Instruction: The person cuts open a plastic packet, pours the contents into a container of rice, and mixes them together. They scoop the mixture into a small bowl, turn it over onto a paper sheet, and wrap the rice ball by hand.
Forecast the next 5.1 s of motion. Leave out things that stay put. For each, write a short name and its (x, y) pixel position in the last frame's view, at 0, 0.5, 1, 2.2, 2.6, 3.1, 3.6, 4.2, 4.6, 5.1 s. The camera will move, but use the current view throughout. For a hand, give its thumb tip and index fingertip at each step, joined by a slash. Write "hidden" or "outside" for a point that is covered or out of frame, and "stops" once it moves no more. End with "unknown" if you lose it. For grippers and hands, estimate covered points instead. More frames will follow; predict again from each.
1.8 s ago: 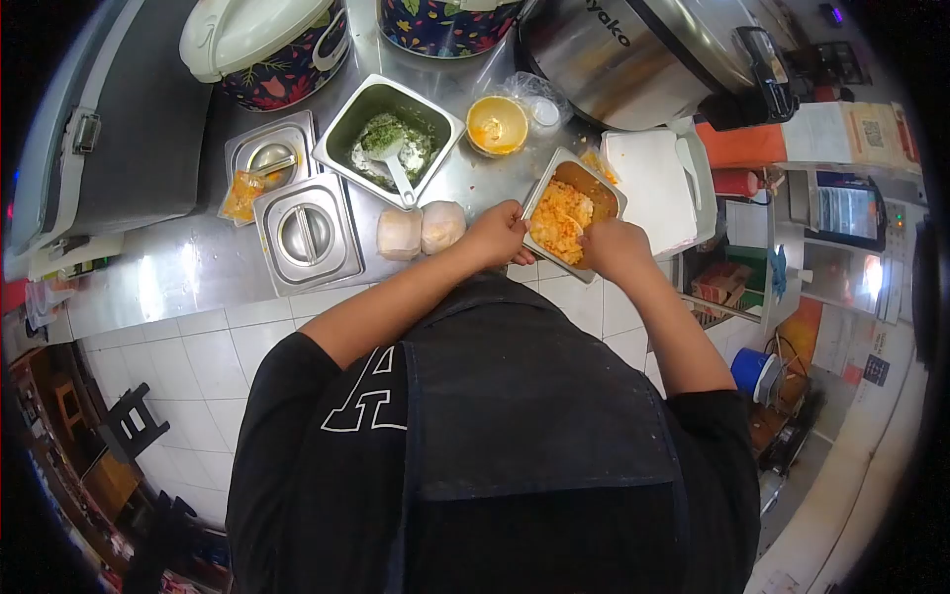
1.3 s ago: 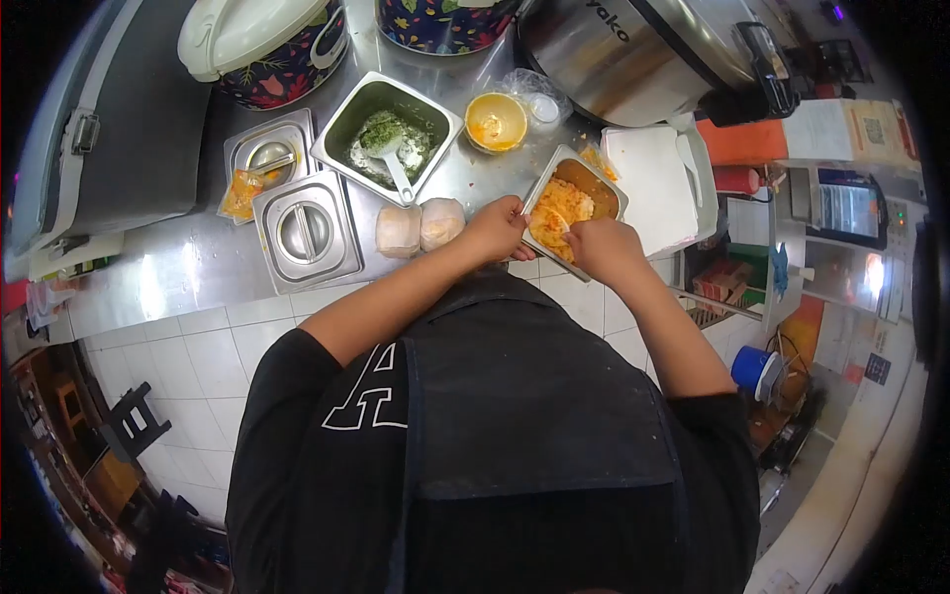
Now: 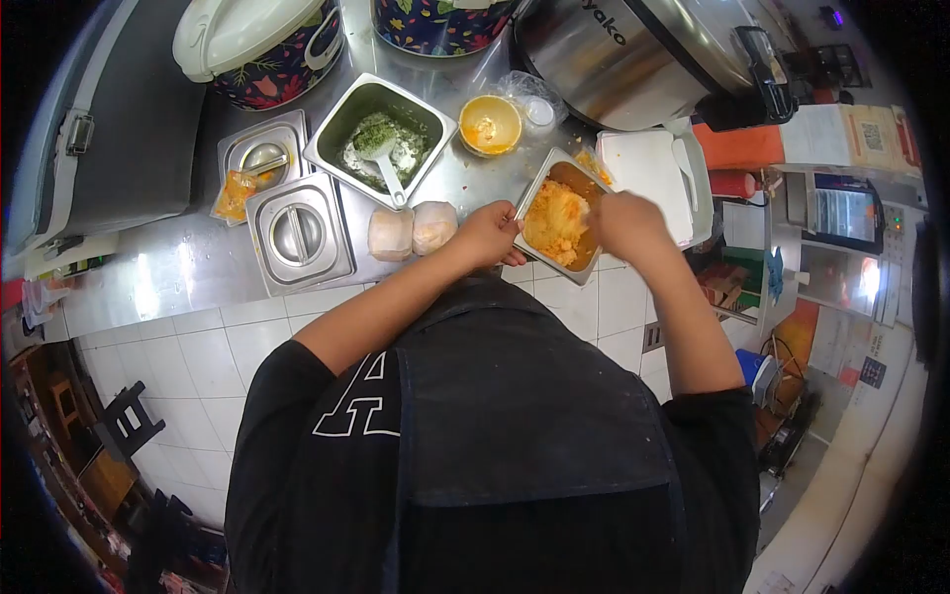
white rice paddle stained orange: (568, 214) (583, 183) (559, 197) (572, 213) (579, 226) (578, 230) (579, 229) (561, 237) (589, 210) (562, 236)
right hand: (592, 220)/(604, 225) (617, 214)/(616, 217) (584, 230)/(583, 225) (596, 252)/(601, 255) (609, 243)/(612, 253) (600, 235)/(613, 241) (597, 229)/(608, 229) (576, 229)/(591, 234) (619, 232)/(621, 231) (581, 270)/(590, 269)

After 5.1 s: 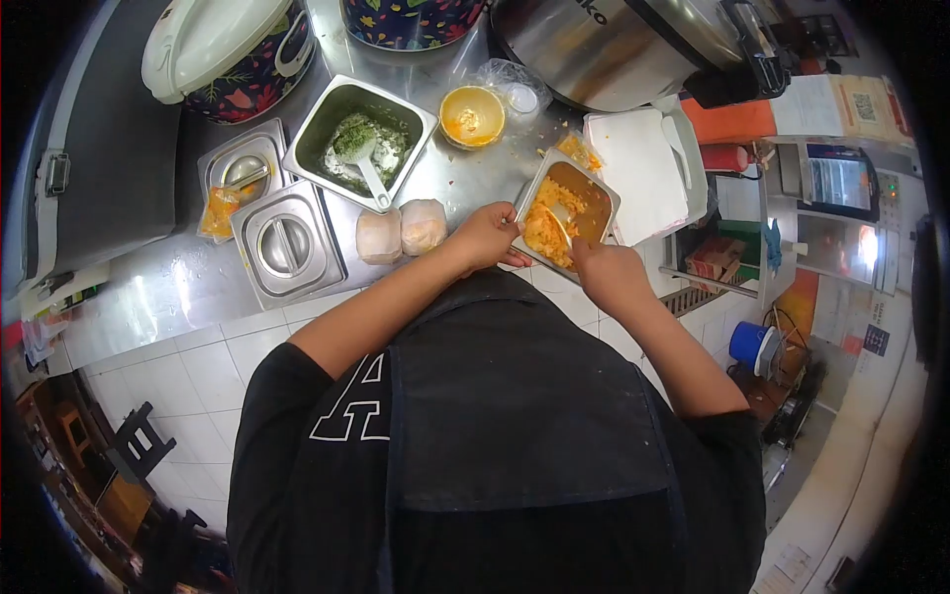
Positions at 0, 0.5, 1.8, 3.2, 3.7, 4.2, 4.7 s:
steel pan of orange rice: (566, 215) (613, 197) (703, 230) stops
white rice paddle stained orange: (554, 226) (574, 191) (553, 182) (572, 202) (571, 203) (573, 199) (609, 199)
small yellow-stained bowl: (471, 117) (471, 117) (470, 92) (520, 213) (524, 212) (498, 195) (527, 195)
left hand: (523, 224)/(520, 229) (517, 206)/(514, 214) (473, 106)/(428, 103) (509, 201)/(513, 179) (519, 204)/(522, 180) (483, 186)/(471, 155) (484, 166)/(511, 159)
right hand: (576, 259)/(585, 257) (602, 226)/(604, 232) (586, 200)/(584, 205) (589, 211)/(593, 217) (589, 213)/(588, 221) (595, 204)/(595, 212) (642, 211)/(643, 228)

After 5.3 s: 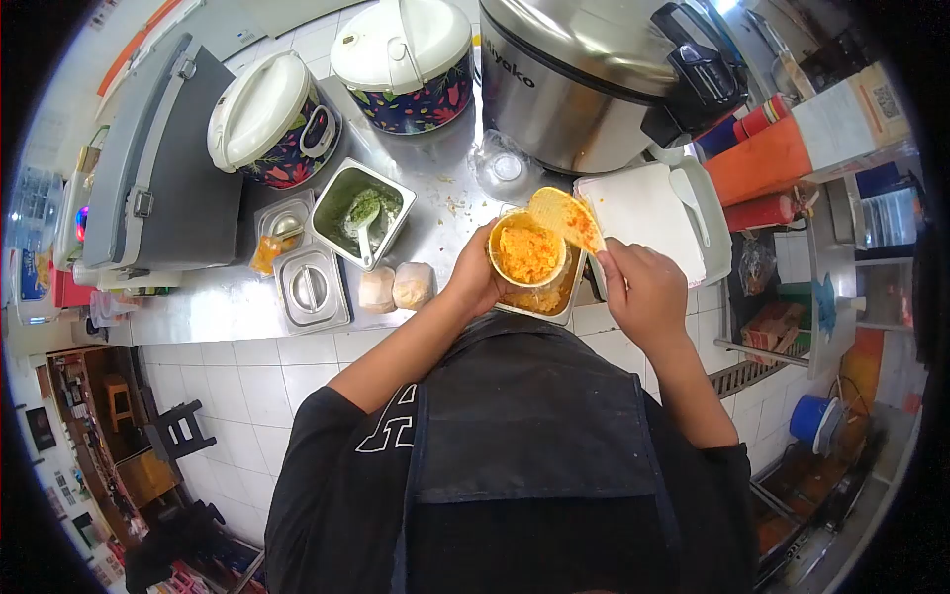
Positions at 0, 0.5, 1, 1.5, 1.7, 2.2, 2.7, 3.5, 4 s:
white rice paddle stained orange: (570, 221) (542, 251) (540, 231) (526, 244) (520, 233) (540, 222) (555, 208) (552, 217) (563, 227)
small yellow-stained bowl: (527, 249) (514, 247) (451, 255) (464, 252) (470, 260) (470, 244) (521, 231) (517, 213) (525, 230)
left hand: (493, 220)/(528, 219) (488, 220)/(516, 209) (428, 226)/(445, 224) (456, 226)/(462, 222) (463, 231)/(474, 229) (433, 210)/(479, 218) (486, 199)/(527, 203) (481, 186)/(526, 188) (496, 197)/(541, 196)
right hand: (604, 260)/(607, 252) (579, 265)/(587, 270) (566, 250)/(571, 250) (538, 249)/(549, 257) (539, 240)/(548, 251) (575, 244)/(578, 255) (593, 240)/(592, 249) (592, 225)/(594, 253) (610, 238)/(614, 258)

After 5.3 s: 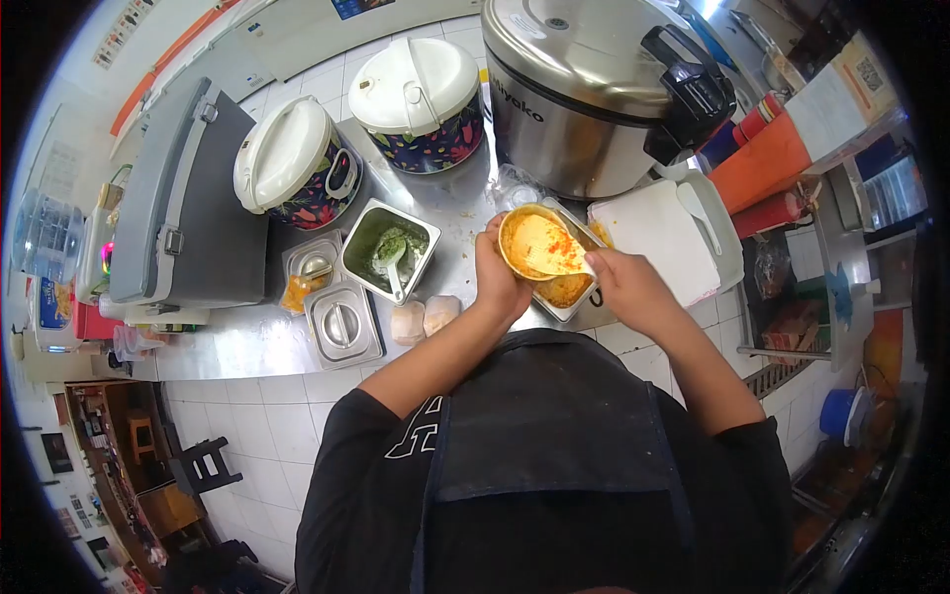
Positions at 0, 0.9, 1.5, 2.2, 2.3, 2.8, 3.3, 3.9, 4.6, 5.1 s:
steel pan of orange rice: (560, 270) (560, 270) (560, 270) (560, 270) (560, 270) (560, 270) (561, 273) (489, 283) (483, 288) (483, 288)
white rice paddle stained orange: (552, 248) (490, 289) stops
small yellow-stained bowl: (534, 244) (541, 269) (666, 257) (657, 242) (659, 241) (687, 213) (524, 240) (556, 252) stops
orange rice ball: hidden (542, 271) (660, 260) (658, 251) stops
left hand: (501, 229)/(519, 216) (491, 229)/(533, 228) (515, 262)/(513, 250) (550, 289)/(533, 275) (546, 291)/(527, 278) (544, 310)/(506, 288) (534, 299)/(529, 302) (457, 297)/(430, 298) (674, 313)/(670, 285) (683, 310)/(677, 289)
right hand: (594, 257)/(599, 270) (574, 254)/(546, 240) (701, 240)/(664, 230) (657, 262)/(653, 239) (659, 262)/(655, 241) (701, 212)/(694, 190) (542, 267)/(520, 223) (563, 234)/(566, 225) (710, 292)/(698, 270) (709, 279)/(704, 274)

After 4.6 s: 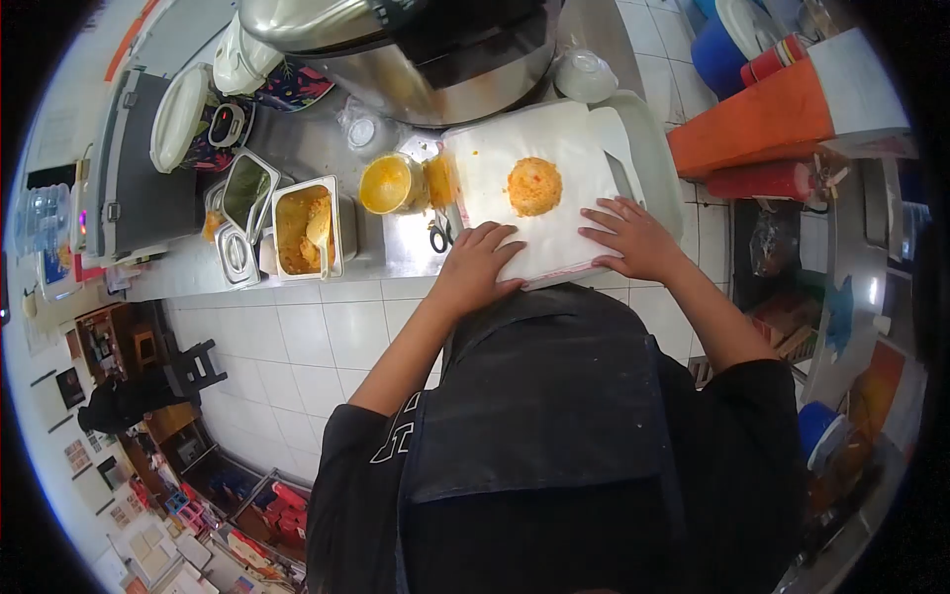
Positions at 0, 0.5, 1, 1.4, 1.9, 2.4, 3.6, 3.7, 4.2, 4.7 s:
white wrapping paper sheet: (536, 190) (536, 189) (534, 177) (533, 182) (534, 181) (530, 167) stops
left hand: (520, 282)/(522, 245) (536, 280)/(532, 252) (515, 246)/(507, 243) (538, 256)/(523, 238) (504, 219)/(502, 219) (555, 227)/(551, 186) unknown
right hand: (600, 263)/(585, 229) (596, 246)/(593, 237) (592, 229)/(590, 222) (584, 233)/(596, 228) (579, 197)/(577, 193) (562, 154)/(563, 150) (532, 128)/(523, 117) (534, 128)/(527, 116) (539, 135)/(536, 127) (532, 152)/(523, 146)

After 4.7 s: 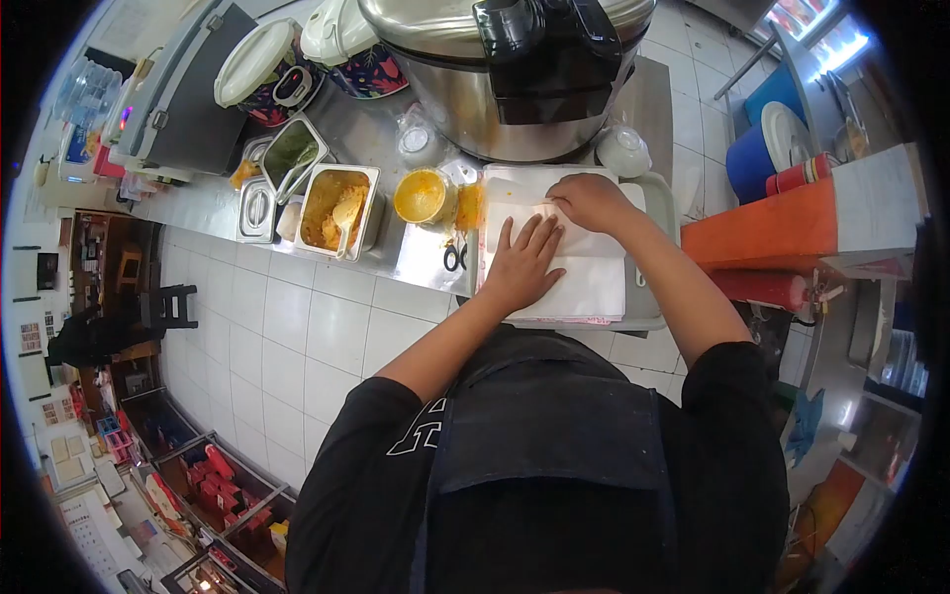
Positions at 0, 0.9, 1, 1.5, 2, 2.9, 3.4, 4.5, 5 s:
white wrapping paper sheet: (551, 221) (554, 232) (554, 234) (557, 236) (557, 238) (552, 232) (553, 233) (554, 238) (558, 240)
left hand: (561, 270)/(559, 227) (544, 255)/(536, 225) (542, 253)/(534, 228) (519, 232)/(519, 217) (512, 258)/(515, 241) (522, 228)/(519, 203) (525, 236)/(524, 233) (533, 259)/(529, 225) (543, 273)/(536, 218)
right hand: (560, 205)/(554, 197) (582, 243)/(581, 229) (588, 240)/(588, 229) (598, 236)/(603, 236) (606, 258)/(592, 244) (581, 230)/(587, 213) (585, 240)/(585, 233) (579, 227)/(586, 241) (572, 221)/(563, 237)

